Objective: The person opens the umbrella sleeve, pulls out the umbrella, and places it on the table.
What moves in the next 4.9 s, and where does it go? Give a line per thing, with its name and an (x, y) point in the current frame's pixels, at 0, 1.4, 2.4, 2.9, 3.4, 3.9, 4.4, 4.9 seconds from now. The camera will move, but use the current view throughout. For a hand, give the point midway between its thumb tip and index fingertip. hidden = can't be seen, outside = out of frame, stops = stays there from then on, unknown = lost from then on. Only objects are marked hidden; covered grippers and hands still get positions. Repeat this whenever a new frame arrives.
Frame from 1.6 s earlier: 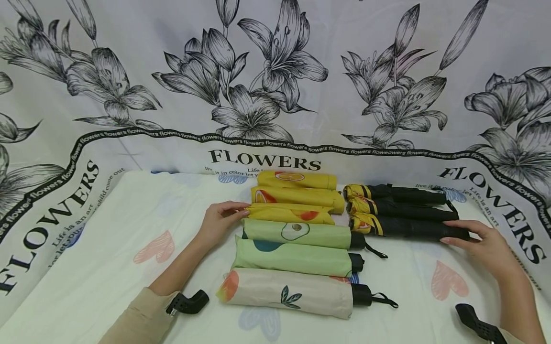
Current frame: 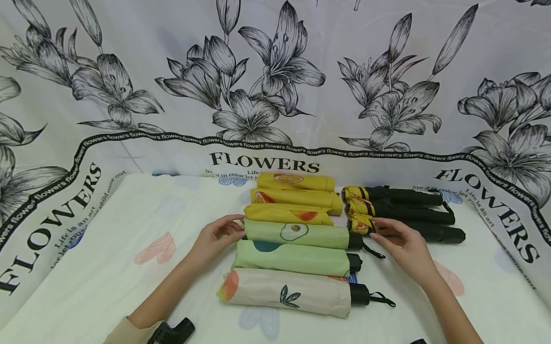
black folded umbrella with green trim: (356, 241) (357, 241) (367, 242) (373, 243) (387, 245) (396, 247) (402, 249) (411, 251)
right hand: (368, 229) (349, 243) (369, 245) (382, 244) (408, 248) (430, 251) (439, 255) (456, 257)

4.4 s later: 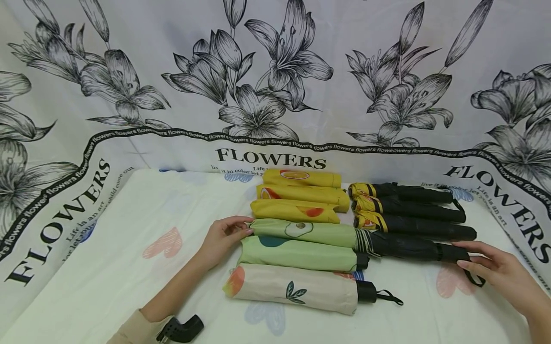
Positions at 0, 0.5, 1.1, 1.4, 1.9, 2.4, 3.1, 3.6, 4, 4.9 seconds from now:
black folded umbrella with green trim: (410, 247) (419, 250) (427, 252) (425, 251) stops
left hand: (246, 229) (246, 229) (246, 228) (246, 228) (245, 228) (245, 227) (240, 227) (238, 234) (240, 236) (243, 245)
right hand: (449, 254) (467, 256) (480, 259) (475, 256) (475, 245) (476, 248) (479, 238) (423, 233) (380, 244) (359, 257)

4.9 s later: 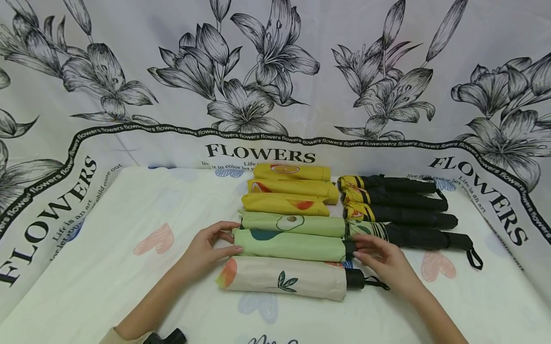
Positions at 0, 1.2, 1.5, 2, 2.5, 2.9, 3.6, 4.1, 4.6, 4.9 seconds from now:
black folded umbrella with green trim: (350, 249) (352, 251) (352, 251) (356, 252) (363, 253) (372, 256) (384, 257) (391, 257) (396, 257) (401, 257)
right hand: (348, 247) (343, 250) (344, 251) (350, 252) (366, 255) (383, 259) (408, 262) (420, 262) (436, 262) (443, 263)

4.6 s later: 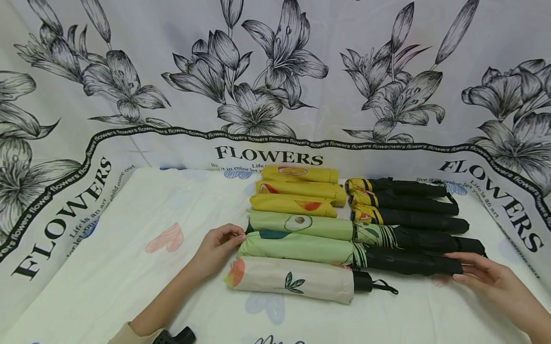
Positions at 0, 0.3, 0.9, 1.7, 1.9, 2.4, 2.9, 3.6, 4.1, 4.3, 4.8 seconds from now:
black folded umbrella with green trim: (405, 261) (410, 262) (421, 264) stops
right hand: (446, 267) (454, 268) (471, 271) (477, 273) (476, 271) (476, 266) (483, 261) (435, 251) (387, 266) (377, 275) (360, 281)

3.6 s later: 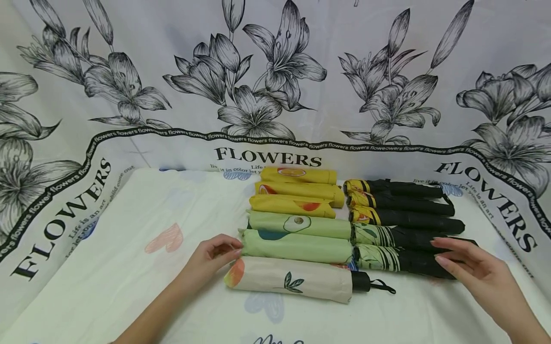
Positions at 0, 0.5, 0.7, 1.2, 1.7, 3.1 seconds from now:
left hand: (234, 252) (234, 264) (233, 267) stops
right hand: (432, 250) (385, 266) (375, 274) (358, 280) (356, 280) unknown

